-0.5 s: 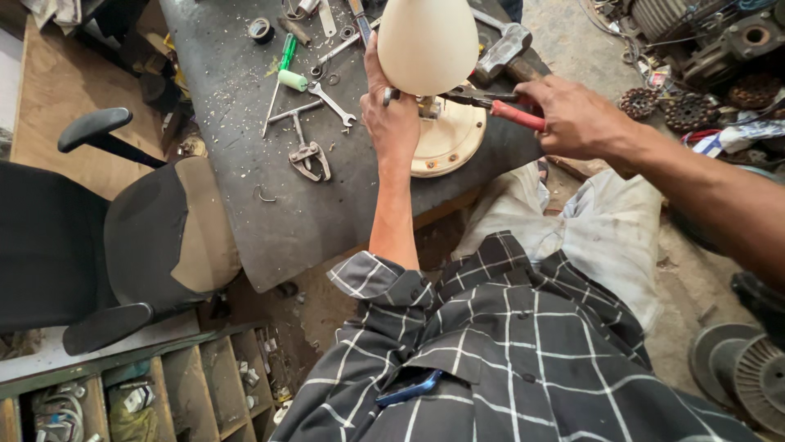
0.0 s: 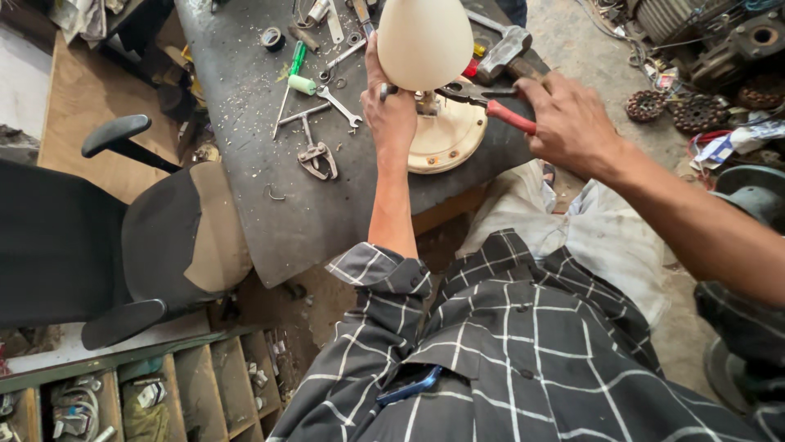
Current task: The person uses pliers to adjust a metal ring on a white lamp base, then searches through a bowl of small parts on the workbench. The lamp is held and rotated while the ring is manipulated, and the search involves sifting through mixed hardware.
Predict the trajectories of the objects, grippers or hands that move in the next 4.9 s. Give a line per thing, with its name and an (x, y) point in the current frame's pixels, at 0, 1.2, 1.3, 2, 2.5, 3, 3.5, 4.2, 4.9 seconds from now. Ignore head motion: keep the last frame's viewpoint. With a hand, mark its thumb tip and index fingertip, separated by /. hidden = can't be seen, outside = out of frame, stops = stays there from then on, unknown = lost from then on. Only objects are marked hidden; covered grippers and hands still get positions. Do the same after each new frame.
red-handled pliers: (495, 107) (498, 109) (502, 117) (503, 107) (482, 60) (489, 46) stops
cream lamp-like fixture with round base: (429, 64) (428, 70) (429, 68) (425, 65) (428, 60) (444, 67) (446, 65) (438, 58) (431, 46)
steel ring spanner: (390, 90) (389, 95) (387, 93) (382, 93) (389, 109) (405, 115) (405, 113) (399, 104) (394, 90)
left hand: (403, 70)/(374, 36) (399, 77)/(377, 39) (403, 74)/(374, 41) (397, 74)/(372, 42) (407, 86)/(373, 44) (422, 91)/(385, 50) (427, 89)/(384, 41) (413, 83)/(380, 45) (413, 74)/(376, 39)
right hand: (531, 128)/(523, 82) (532, 145)/(516, 135) (534, 134)/(520, 143) (537, 136)/(530, 115) (477, 72)/(481, 53) (458, 108)/(470, 102) (460, 111)/(461, 95) (449, 101)/(458, 95) (441, 88)/(449, 78)

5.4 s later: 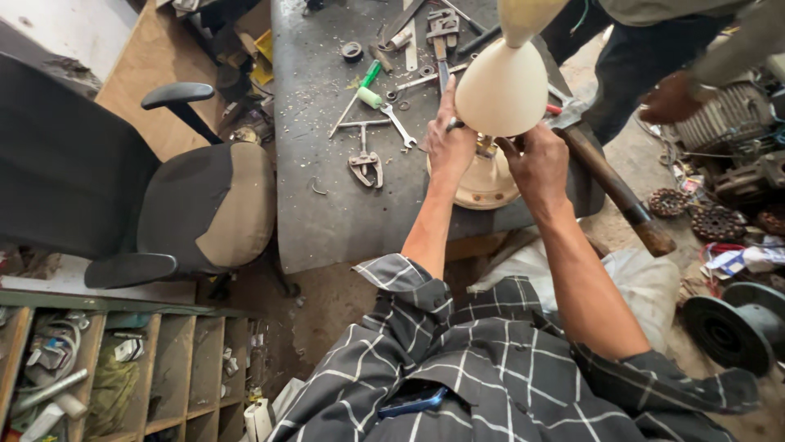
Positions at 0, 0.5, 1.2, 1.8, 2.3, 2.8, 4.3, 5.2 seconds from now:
cream lamp-like fixture with round base: (500, 93) (504, 97) (501, 100) (501, 102) (504, 101) (488, 104) (523, 194) (523, 194)
steel ring spanner: (457, 124) (459, 126) (455, 126) (454, 127) (456, 128) (433, 137) (420, 249) (427, 263)
left hand: (476, 115)/(451, 76) (475, 117)/(454, 76) (475, 117)/(449, 74) (473, 121)/(448, 78) (476, 120)/(454, 81) (459, 118)/(435, 85) (422, 233)/(414, 192) (308, 176)/(273, 202)
right hand: (497, 138)/(508, 126) (504, 134)/(510, 126) (505, 146)/(514, 138) (499, 139)/(507, 131) (503, 139)/(510, 132) (537, 168)/(540, 161) (437, 154)/(431, 149) (547, 84)/(535, 77)

